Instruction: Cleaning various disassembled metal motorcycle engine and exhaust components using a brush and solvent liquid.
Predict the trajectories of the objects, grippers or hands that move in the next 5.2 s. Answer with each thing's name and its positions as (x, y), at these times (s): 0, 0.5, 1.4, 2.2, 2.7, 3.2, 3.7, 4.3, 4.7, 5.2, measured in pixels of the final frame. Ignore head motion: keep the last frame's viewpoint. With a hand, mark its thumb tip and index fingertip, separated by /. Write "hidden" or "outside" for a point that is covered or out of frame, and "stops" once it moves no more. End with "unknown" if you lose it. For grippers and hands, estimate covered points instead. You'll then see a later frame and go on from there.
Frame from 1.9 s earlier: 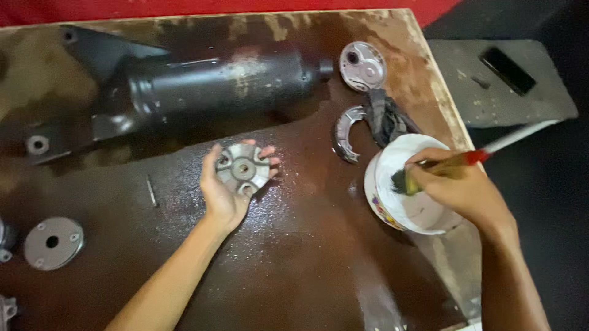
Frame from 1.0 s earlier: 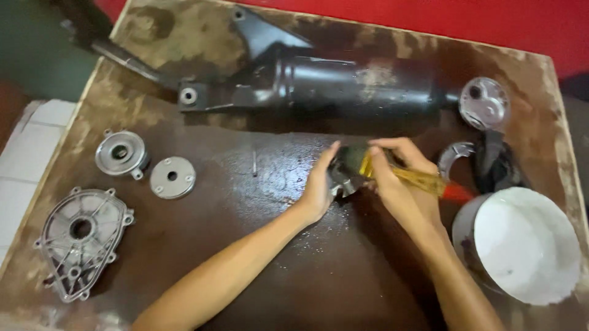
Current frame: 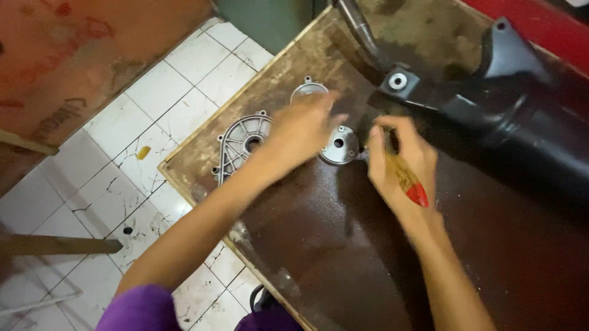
paintbrush with red-tipped wooden handle: (398, 168) (295, 185) outside outside outside outside outside (587, 310) (578, 303) (567, 301)
round metal plate with three notches: (409, 151) (411, 132) stops
ribbed aluminium gearbox cover: (243, 149) (243, 155) (431, 165) (524, 209) (528, 211) (521, 211) (530, 208) (523, 211) (520, 208) (529, 212)
left hand: (345, 119)/(336, 97) (246, 144)/(221, 135) (394, 124)/(458, 137) (524, 173)/(557, 191) (524, 177)/(547, 195) (512, 177)/(529, 191) (521, 179)/(544, 194) (514, 178)/(532, 191) (510, 177)/(534, 194) (523, 179)/(544, 201)
right hand: (373, 131)/(379, 121) (268, 167)/(269, 159) outside outside (584, 259)/(579, 254) outside outside (550, 265)/(547, 261) outside/(586, 262) (573, 255)/(569, 253)

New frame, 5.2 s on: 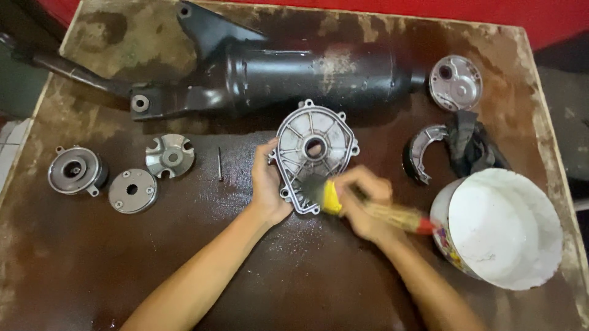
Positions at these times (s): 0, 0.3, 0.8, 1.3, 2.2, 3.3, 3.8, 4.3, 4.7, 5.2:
paintbrush with red-tipped wooden handle: (370, 209) (358, 207) (351, 196) (356, 192) (386, 194) (386, 187) (387, 169) (379, 166) (349, 189) (356, 182)
ribbed aluminium gearbox cover: (313, 156) (316, 158) (323, 166) (321, 167) (313, 157) (305, 150) (312, 155) (313, 157) (318, 156) (322, 168)
left hand: (274, 141)/(314, 143) (276, 142)/(312, 148) (282, 150)/(315, 163) (283, 146)/(320, 155) (272, 143)/(313, 142) (260, 141)/(302, 134) (271, 141)/(314, 141) (274, 141)/(319, 142) (273, 144)/(311, 148) (283, 142)/(329, 149)
right hand: (354, 170)/(351, 171) (324, 193)/(319, 188) (319, 178)/(312, 170) (319, 170)/(316, 156) (357, 161)/(357, 149) (339, 181)/(332, 177) (343, 161)/(337, 161) (337, 156)/(332, 151) (311, 189)/(303, 183) (316, 174)/(310, 165)

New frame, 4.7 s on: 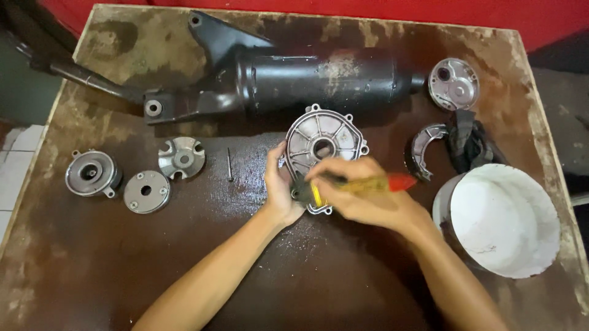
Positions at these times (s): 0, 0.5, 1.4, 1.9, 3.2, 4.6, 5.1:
paintbrush with red-tipped wooden handle: (354, 187) (362, 180) (363, 172) (384, 190) (386, 199) (376, 166) (377, 167)
ribbed aluminium gearbox cover: (322, 157) (327, 168) (325, 164) (320, 158) (322, 163) (330, 168) (331, 170)
left hand: (279, 145)/(315, 150) (289, 144)/(333, 150) (289, 144)/(330, 154) (281, 145)/(321, 144) (279, 147)/(318, 143) (293, 150)/(335, 166) (294, 150)/(334, 156)
right hand: (318, 188)/(310, 182) (323, 173)/(317, 165) (339, 142)/(338, 133) (354, 157)/(352, 148) (345, 190)/(337, 188) (340, 144)/(333, 129) (335, 155)/(323, 143)

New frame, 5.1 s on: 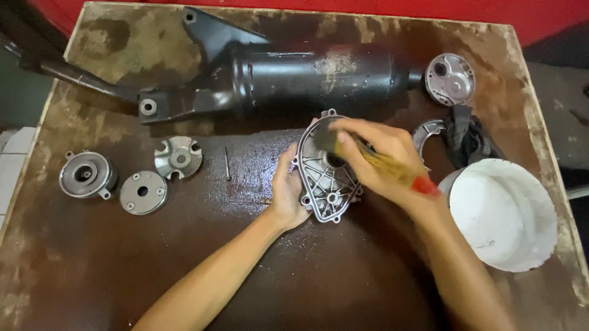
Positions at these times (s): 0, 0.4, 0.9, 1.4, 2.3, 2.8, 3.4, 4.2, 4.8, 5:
paintbrush with red-tipped wooden handle: (376, 162) (368, 187) (371, 184) (386, 196) (397, 186) (397, 180) (388, 205) (387, 194) (400, 174) (390, 205)
ribbed aluminium gearbox cover: (330, 165) (333, 167) (331, 167) (324, 161) (322, 155) (319, 154) (319, 160) stops
left hand: (292, 146)/(333, 152) (293, 148)/(335, 155) (292, 144)/(336, 149) (283, 143)/(322, 139) (282, 141)/(325, 141) (280, 143)/(321, 139) stops
right hand: (335, 150)/(322, 138) (331, 170)/(318, 156) (334, 163)/(326, 146) (349, 176)/(338, 164) (364, 157)/(358, 144) (367, 152)/(359, 138) (349, 190)/(338, 175) (349, 182)/(340, 169) (354, 174)/(341, 163) (350, 191)/(337, 183)

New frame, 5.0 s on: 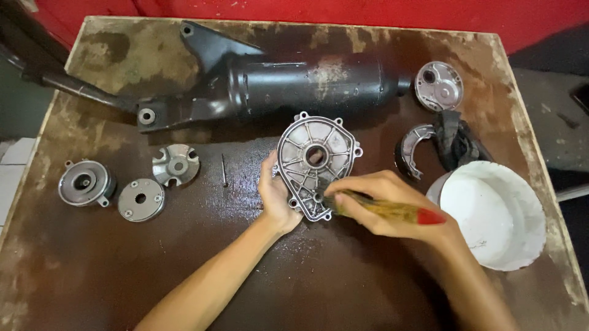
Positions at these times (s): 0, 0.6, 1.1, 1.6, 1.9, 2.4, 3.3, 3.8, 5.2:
paintbrush with red-tipped wooden handle: (381, 208) (390, 186) (384, 188) (390, 188) (382, 201) (382, 203) (391, 188) (390, 188) (384, 196)
left hand: (273, 151)/(312, 146) (275, 151)/(312, 147) (274, 147)/(310, 142) (271, 149)/(305, 145) (268, 147)/(301, 140) (271, 149)/(302, 143) (267, 148)/(300, 139) (272, 149)/(307, 145) (273, 148)/(305, 142)
right hand: (342, 195)/(329, 187) (345, 185)/(331, 184) (356, 177)/(342, 173) (367, 167)/(363, 164) (364, 178)/(356, 177) (359, 180)/(353, 180) (372, 166)/(365, 164) (369, 165)/(365, 165) (350, 184)/(348, 180)

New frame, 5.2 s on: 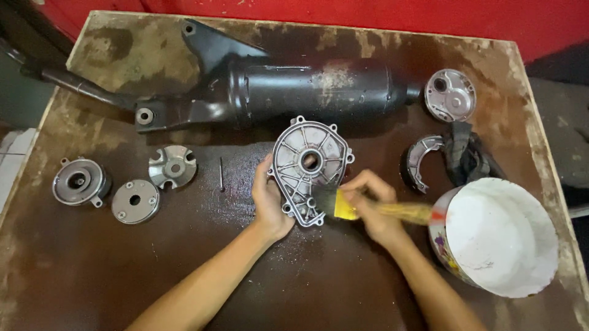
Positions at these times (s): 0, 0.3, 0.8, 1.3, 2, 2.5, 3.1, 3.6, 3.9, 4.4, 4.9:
paintbrush with red-tipped wooden handle: (380, 209) (386, 200) (387, 202) (386, 199) (376, 205) (374, 210) (380, 201) (377, 197) (384, 195) (384, 193) (381, 197)
right hand: (345, 195)/(343, 190) (350, 193)/(347, 190) (347, 194)/(347, 192) (347, 190)/(347, 189) (345, 190)/(347, 186) (349, 190)/(352, 188) (343, 189)/(346, 186) (343, 188)/(350, 182) (352, 181)/(357, 179) (345, 182)/(352, 180) (346, 187)/(352, 183)

